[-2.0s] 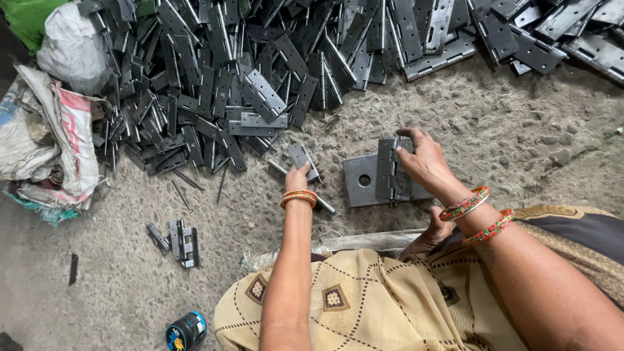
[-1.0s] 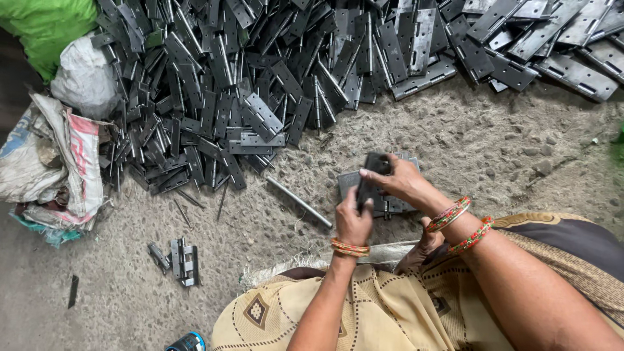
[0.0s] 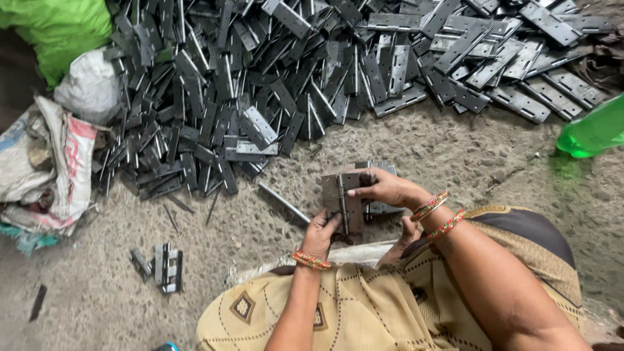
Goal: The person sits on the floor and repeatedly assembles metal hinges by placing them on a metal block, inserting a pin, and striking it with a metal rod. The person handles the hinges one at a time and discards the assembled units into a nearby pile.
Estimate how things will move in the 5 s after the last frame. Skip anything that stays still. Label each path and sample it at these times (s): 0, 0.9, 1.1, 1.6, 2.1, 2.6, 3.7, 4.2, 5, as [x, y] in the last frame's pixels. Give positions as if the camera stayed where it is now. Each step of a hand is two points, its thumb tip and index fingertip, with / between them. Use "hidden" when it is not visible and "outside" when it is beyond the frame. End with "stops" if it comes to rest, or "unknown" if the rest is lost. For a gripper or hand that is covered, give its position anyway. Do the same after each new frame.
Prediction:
steel striking rod: [287, 205] [287, 205] [287, 205] [287, 205] [287, 205] [287, 205] [287, 205] [288, 205] [284, 191]
stack of steel hinges: [380, 190] [384, 193] [384, 192] [393, 186] [405, 181] [373, 174] [369, 188] stops
steel hinge: [343, 203] [372, 187] [372, 187] [385, 178] hidden hidden hidden hidden hidden
left hand: [339, 218]/[343, 207] [377, 203]/[359, 190] [369, 197]/[355, 188] [389, 197]/[376, 183] [400, 198]/[386, 183] [373, 186]/[358, 171] [305, 217]/[299, 217] [313, 217]/[294, 216] [302, 210]/[309, 217]
right hand: [350, 195]/[340, 184] [396, 173]/[405, 168] [394, 176]/[408, 169] [388, 177]/[413, 174] [397, 182]/[416, 187] [368, 181]/[373, 168] [364, 192]/[362, 179] stops

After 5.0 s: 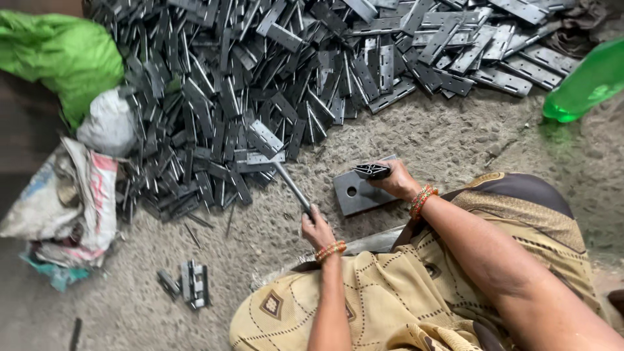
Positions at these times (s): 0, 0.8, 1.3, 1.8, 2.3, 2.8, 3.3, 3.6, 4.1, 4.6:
steel striking rod: [294, 189] [359, 174] [201, 191] [372, 176] [119, 241] [359, 181] [75, 308] [323, 165] [206, 184] [361, 173]
stack of steel hinges: [372, 173] [366, 173] [368, 173] [369, 173] [367, 177] [369, 178] [365, 172] [359, 174] [365, 176] [367, 178]
left hand: [312, 207]/[319, 213] [352, 200]/[352, 196] [244, 211]/[243, 202] [368, 200]/[361, 199] [199, 245]/[213, 214] [357, 209]/[355, 206] [103, 313]/[147, 258] [347, 196]/[344, 199] [255, 227]/[265, 208] [358, 205]/[358, 202]

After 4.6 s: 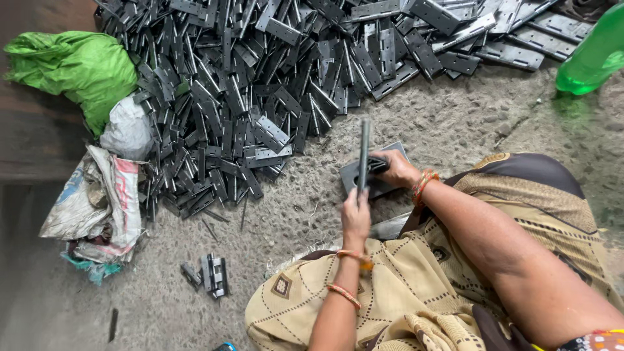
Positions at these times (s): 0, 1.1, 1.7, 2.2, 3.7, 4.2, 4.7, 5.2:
steel striking rod: [363, 161] [368, 161] [187, 309] [328, 168] hidden [273, 165] [366, 168] [150, 227]
left hand: [365, 192]/[364, 190] [359, 192]/[365, 198] [217, 286]/[216, 252] [334, 199]/[345, 203] [327, 194]/[335, 186] [294, 196]/[306, 190] [365, 195]/[364, 197] [240, 236]/[251, 213]

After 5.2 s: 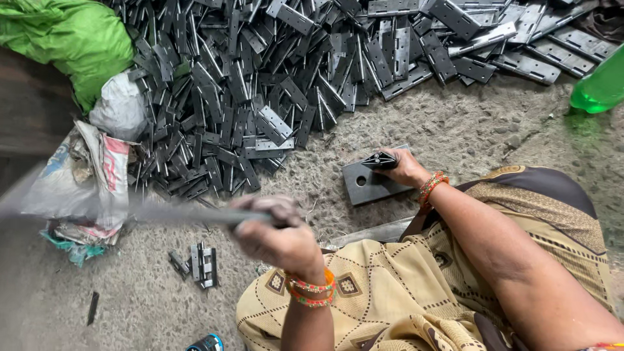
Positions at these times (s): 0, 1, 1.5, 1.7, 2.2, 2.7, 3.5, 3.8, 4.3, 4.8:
steel striking rod: [156, 212] [321, 180] [337, 188] [347, 189] [346, 176] [351, 169] [347, 172] [343, 189] stops
stack of steel hinges: [380, 162] [389, 169] [391, 172] [396, 163] [470, 149] hidden hidden hidden hidden hidden
left hand: [253, 229]/[264, 205] [317, 204]/[320, 212] [332, 216]/[330, 219] [336, 217]/[335, 219] [350, 203]/[345, 202] [362, 193]/[357, 190] [362, 201]/[355, 197] [402, 235]/[392, 215] [416, 239]/[400, 235] [408, 229]/[398, 227]
right hand: [376, 171]/[374, 159] [381, 178]/[381, 167] [381, 180]/[382, 166] [386, 162]/[388, 162] [476, 139]/[479, 131] unknown

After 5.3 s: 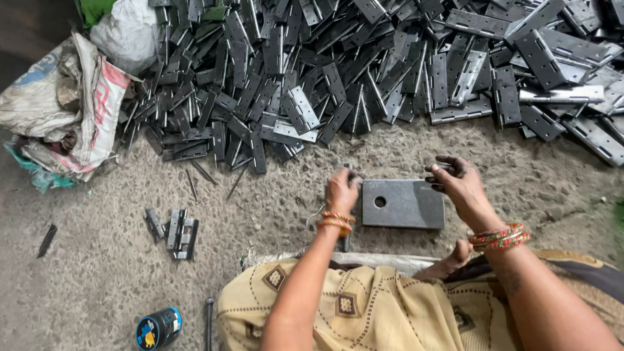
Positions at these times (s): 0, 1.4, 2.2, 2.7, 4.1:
steel hinge: [299, 109] [331, 154] [350, 164] [376, 191] [380, 193]
left hand: [359, 178]/[353, 175] [340, 153]/[341, 154] [361, 183]/[361, 180] [385, 206]/[378, 201] [375, 194]/[385, 195]
right hand: [436, 168]/[437, 159] [414, 172]/[420, 165] [402, 178]/[410, 170] [394, 181]/[404, 177] [396, 186]/[396, 177]

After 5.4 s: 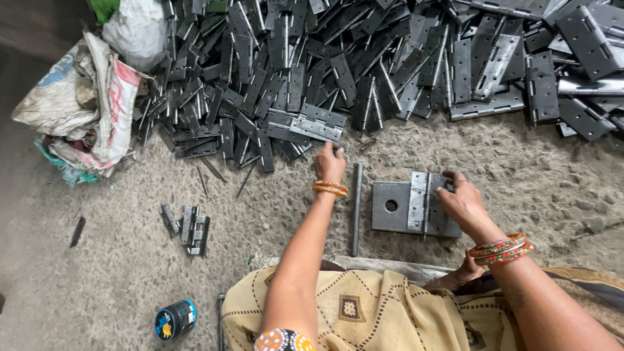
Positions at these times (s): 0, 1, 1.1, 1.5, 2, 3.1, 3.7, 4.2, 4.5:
steel hinge: [427, 203] [429, 200] [428, 199] [424, 202] [431, 211] [431, 213] [432, 211] [431, 213] [426, 218]
steel hinge: [323, 117] [328, 134] [335, 135] [389, 174] [418, 204] [421, 206] [420, 206] [420, 206] [419, 213]
steel hinge: [317, 129] [317, 129] [317, 129] [317, 129] [317, 129] [317, 145] [330, 146] [381, 192] [414, 198]
left hand: [340, 150]/[337, 148] [320, 131]/[319, 130] [325, 138]/[320, 137] [386, 176]/[380, 171] [413, 205]/[395, 198] [309, 162]/[307, 154] [325, 158]/[327, 152] [369, 210]/[363, 204] [405, 211]/[394, 206]
right hand: [439, 189]/[446, 175] [441, 186]/[441, 170] [442, 185]/[441, 168] [441, 189]/[439, 169] [438, 192]/[438, 174] [437, 192]/[440, 177] [435, 188]/[434, 169] [425, 185]/[424, 167] [405, 186]/[418, 181]

